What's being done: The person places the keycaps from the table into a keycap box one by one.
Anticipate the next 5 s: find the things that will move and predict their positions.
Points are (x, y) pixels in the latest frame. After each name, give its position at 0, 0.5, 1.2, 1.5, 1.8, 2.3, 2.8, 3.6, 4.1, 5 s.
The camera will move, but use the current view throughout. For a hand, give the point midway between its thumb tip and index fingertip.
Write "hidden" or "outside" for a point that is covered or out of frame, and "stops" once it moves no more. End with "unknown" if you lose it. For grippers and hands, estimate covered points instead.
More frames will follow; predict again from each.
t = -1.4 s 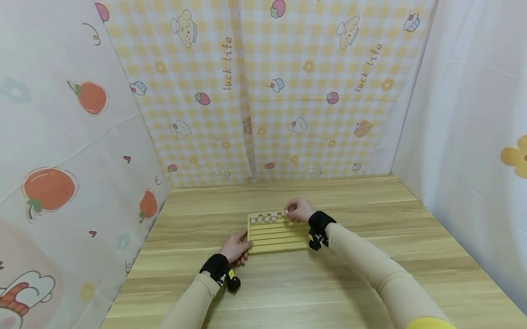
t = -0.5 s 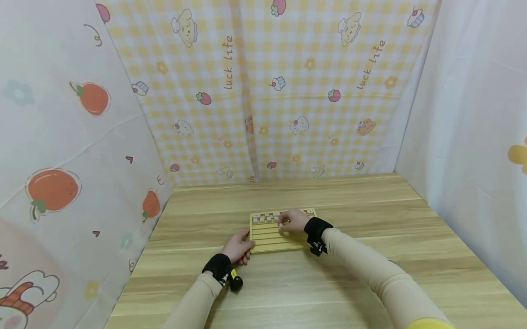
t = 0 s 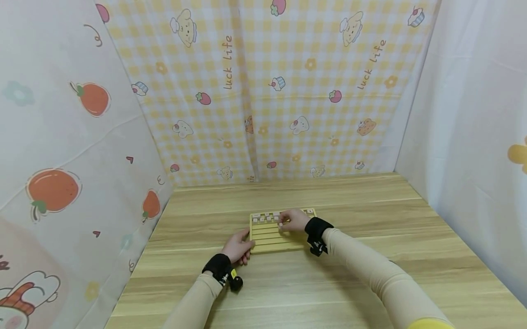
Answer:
small pale pink keycap: (280, 223) (280, 223) (286, 215) stops
small pale pink keycap: hidden hidden hidden hidden hidden hidden hidden hidden (328, 232) (320, 194)
right hand: (277, 228) (276, 229) (283, 219) (279, 221) (279, 222) (279, 220) (279, 219) (308, 210) (327, 233) (316, 195)

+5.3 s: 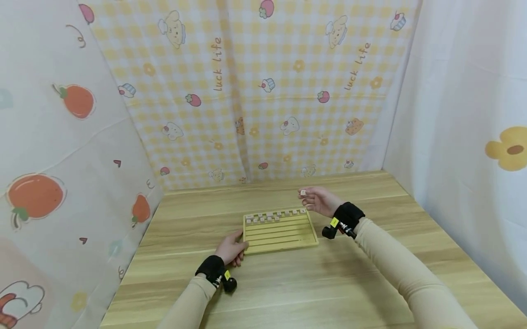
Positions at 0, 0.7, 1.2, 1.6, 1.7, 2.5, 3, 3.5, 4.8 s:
small pale pink keycap: (303, 193) (292, 207) (287, 210) (283, 215) stops
right hand: (301, 192) (289, 205) (284, 214) (280, 218) (280, 219) (281, 220) (281, 219) (283, 216) (318, 210)

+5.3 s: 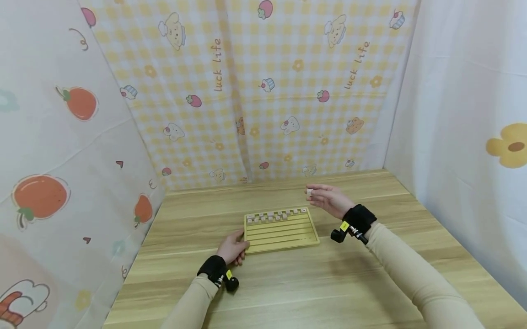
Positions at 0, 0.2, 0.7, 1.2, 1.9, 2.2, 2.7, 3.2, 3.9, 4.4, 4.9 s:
small pale pink keycap: (309, 193) (303, 199) (294, 212) (292, 214) stops
right hand: (306, 191) (301, 199) (291, 215) (289, 217) stops

